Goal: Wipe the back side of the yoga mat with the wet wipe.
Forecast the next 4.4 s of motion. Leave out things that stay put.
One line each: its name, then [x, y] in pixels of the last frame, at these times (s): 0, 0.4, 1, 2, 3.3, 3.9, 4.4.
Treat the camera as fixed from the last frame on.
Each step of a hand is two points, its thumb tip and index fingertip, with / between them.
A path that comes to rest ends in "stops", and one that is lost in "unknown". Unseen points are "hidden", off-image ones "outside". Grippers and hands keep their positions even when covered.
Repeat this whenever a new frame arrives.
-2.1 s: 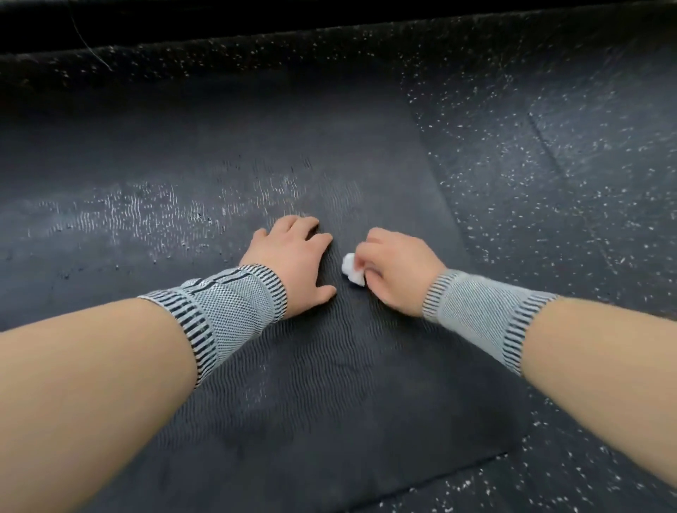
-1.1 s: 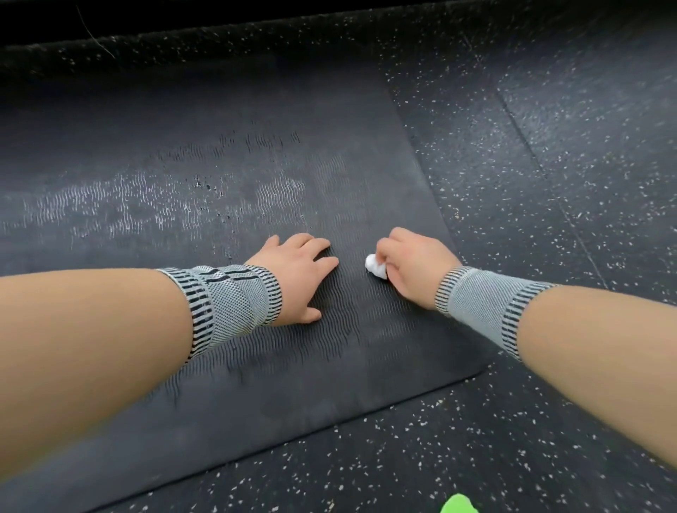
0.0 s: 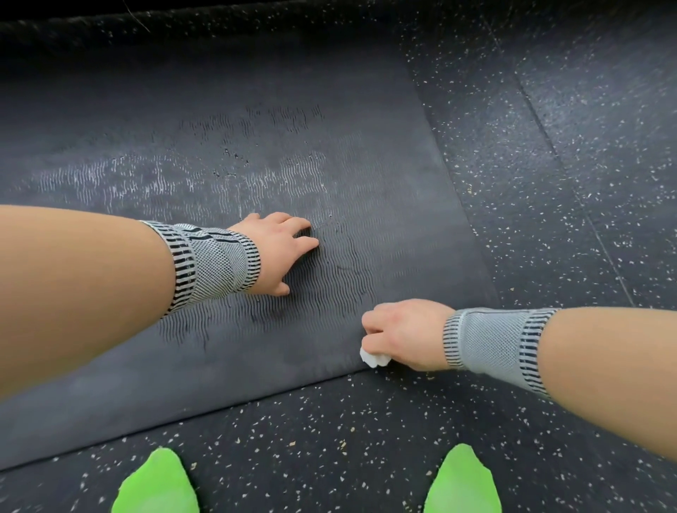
crumpled white wet wipe: [373, 356] [367, 366] [363, 342] [366, 295] [334, 255] [331, 236] [323, 202]
left hand: [290, 290]/[317, 236] [284, 286]/[313, 232] [285, 284]/[314, 234] [300, 257]/[310, 215] [296, 228]/[302, 202] [290, 202]/[281, 159] [276, 149]/[243, 105]
right hand: [387, 351]/[372, 349] [386, 357]/[366, 357] [371, 333]/[362, 333] [383, 332]/[388, 326] [346, 256]/[349, 252] [336, 232]/[334, 233] [337, 205]/[332, 204]

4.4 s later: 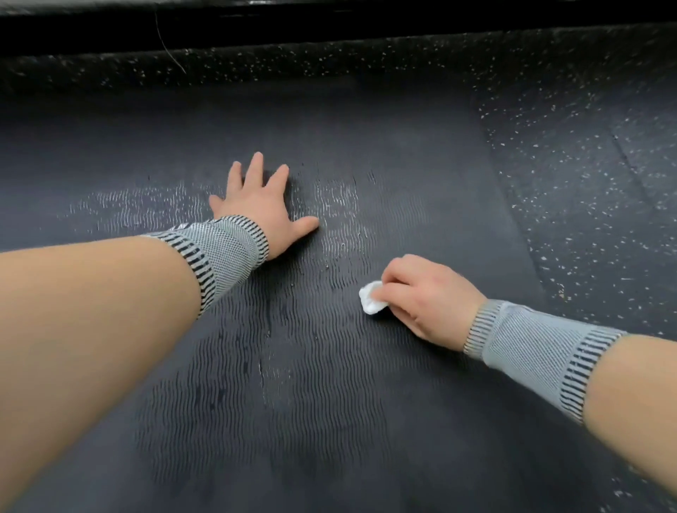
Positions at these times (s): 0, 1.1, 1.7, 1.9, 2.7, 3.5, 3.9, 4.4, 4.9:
crumpled white wet wipe: [372, 298] [347, 172] [339, 95] [320, 75] [312, 143] [318, 172] [330, 228] [332, 227] [339, 244]
left hand: [318, 221]/[282, 164] [305, 241]/[281, 149] [306, 242]/[282, 151] [305, 243]/[282, 153] [304, 243]/[282, 152] [305, 237]/[279, 142] [305, 236]/[279, 141] [306, 233]/[280, 151] [307, 282]/[302, 235]
right hand: [390, 304]/[383, 302] [364, 179]/[358, 176] [348, 88]/[343, 88] [330, 69]/[323, 66] [323, 143]/[311, 141] [326, 167]/[322, 169] [343, 230]/[337, 229] [348, 224]/[336, 220] [352, 240]/[342, 238]

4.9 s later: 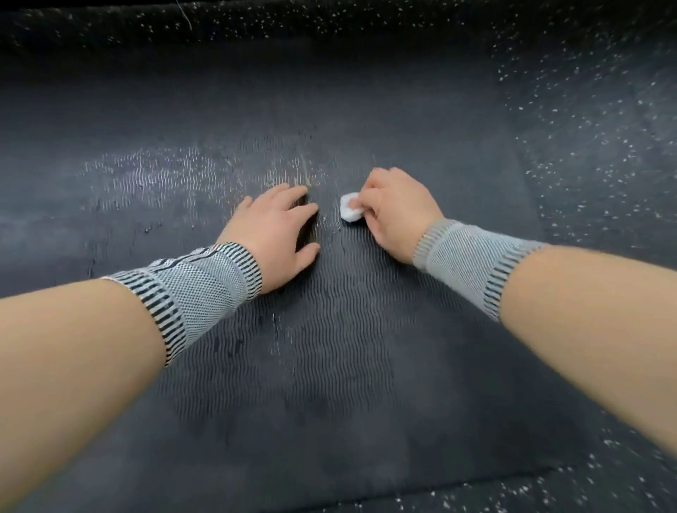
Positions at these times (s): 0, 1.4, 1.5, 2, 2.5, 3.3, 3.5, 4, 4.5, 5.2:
crumpled white wet wipe: [351, 207] [384, 488] [381, 460] [368, 452] [346, 493] [329, 373] [341, 457] [335, 377] [329, 316] [311, 191]
left hand: [319, 243]/[314, 198] [322, 401]/[341, 303] [321, 399]/[342, 302] [298, 388]/[320, 292] [278, 390]/[299, 293] [277, 373]/[287, 283] [281, 364]/[290, 281] [285, 325]/[286, 254] [280, 268]/[266, 205] [263, 182]/[219, 108]
right hand: [365, 202]/[354, 201] [400, 496]/[388, 492] [397, 457]/[383, 452] [382, 443]/[363, 437] [359, 479]/[342, 474] [345, 369]/[333, 364] [363, 447]/[351, 453] [358, 379]/[354, 383] [352, 316]/[346, 321] [316, 181]/[314, 183]

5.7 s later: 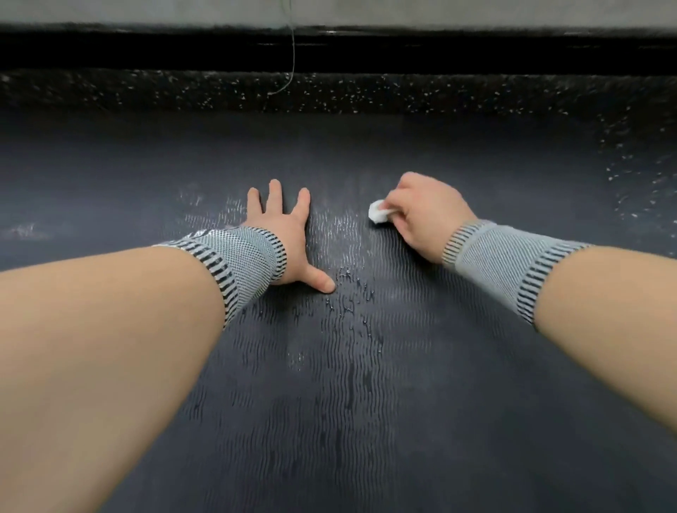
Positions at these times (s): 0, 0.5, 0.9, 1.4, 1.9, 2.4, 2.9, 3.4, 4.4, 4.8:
crumpled white wet wipe: [380, 212] [377, 140] [378, 124] [354, 122] [349, 129] [351, 183] [355, 302] [360, 415] outside outside
left hand: [333, 290]/[303, 187] [334, 292]/[304, 188] [334, 291]/[304, 187] [333, 292]/[305, 187] [331, 290]/[304, 184] [332, 286]/[304, 181] [336, 284]/[305, 185] [320, 359]/[326, 284] [313, 512]/[360, 410] [306, 512]/[357, 412]
right hand: [387, 204]/[382, 202] [384, 132]/[380, 130] [384, 117]/[382, 113] [363, 115]/[354, 109] [360, 121]/[353, 118] [357, 176]/[350, 177] [366, 301]/[358, 296] [376, 418]/[368, 410] outside outside

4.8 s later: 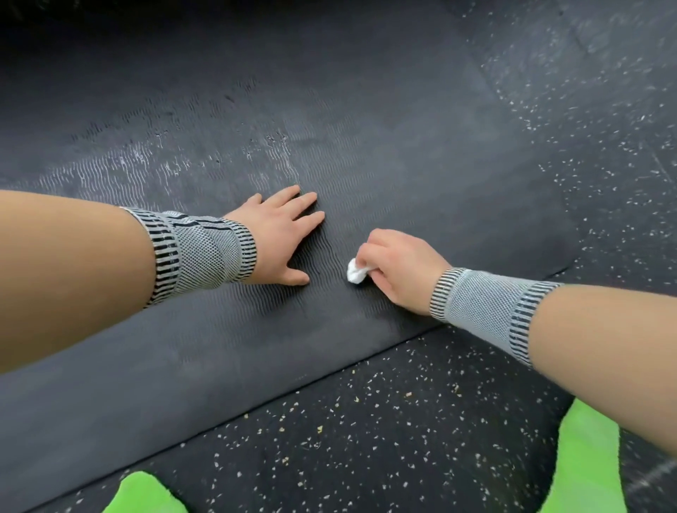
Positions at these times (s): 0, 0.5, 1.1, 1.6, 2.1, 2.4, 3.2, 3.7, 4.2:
crumpled white wet wipe: [357, 272] [369, 330] [328, 300] [318, 294] [303, 252] [316, 266] [271, 159] [252, 122] [231, 62]
left hand: [311, 277]/[322, 205] [292, 273]/[304, 200] [277, 272]/[288, 197] [267, 269]/[271, 197] [267, 239]/[263, 181] [266, 216]/[257, 159] [253, 161]/[223, 108] [222, 108]/[172, 60] [224, 102]/[169, 51]
right hand: [372, 264]/[362, 260] [385, 327]/[379, 329] [339, 291]/[334, 293] [328, 284]/[325, 286] [310, 240]/[309, 243] [331, 261]/[324, 266] [277, 144]/[270, 147] [253, 105]/[246, 109] [233, 48]/[227, 50]

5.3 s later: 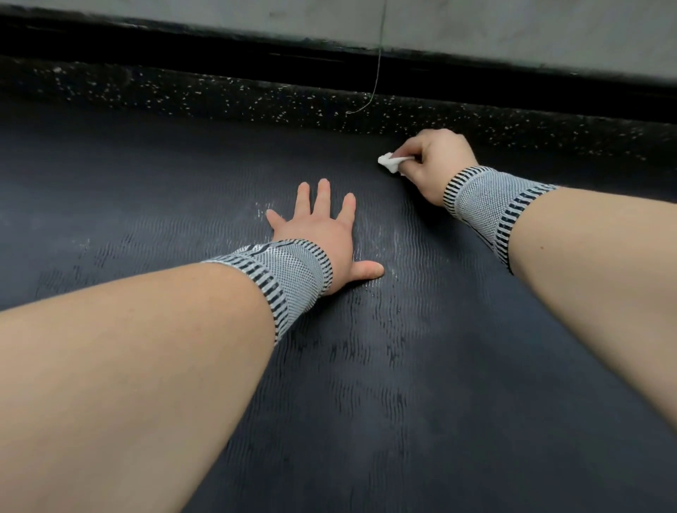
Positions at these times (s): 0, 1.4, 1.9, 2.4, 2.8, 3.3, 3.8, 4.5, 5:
crumpled white wet wipe: [391, 162] [393, 439] outside outside outside outside outside outside [364, 483]
left hand: [382, 265]/[347, 188] [366, 464]/[362, 346] outside/[361, 426] outside/[350, 453] outside/[351, 460] outside/[347, 455] outside/[339, 440] outside/[323, 422] outside/[322, 408]
right hand: [400, 157]/[391, 153] [410, 445]/[396, 426] outside outside outside outside outside outside [382, 480]/[370, 461]

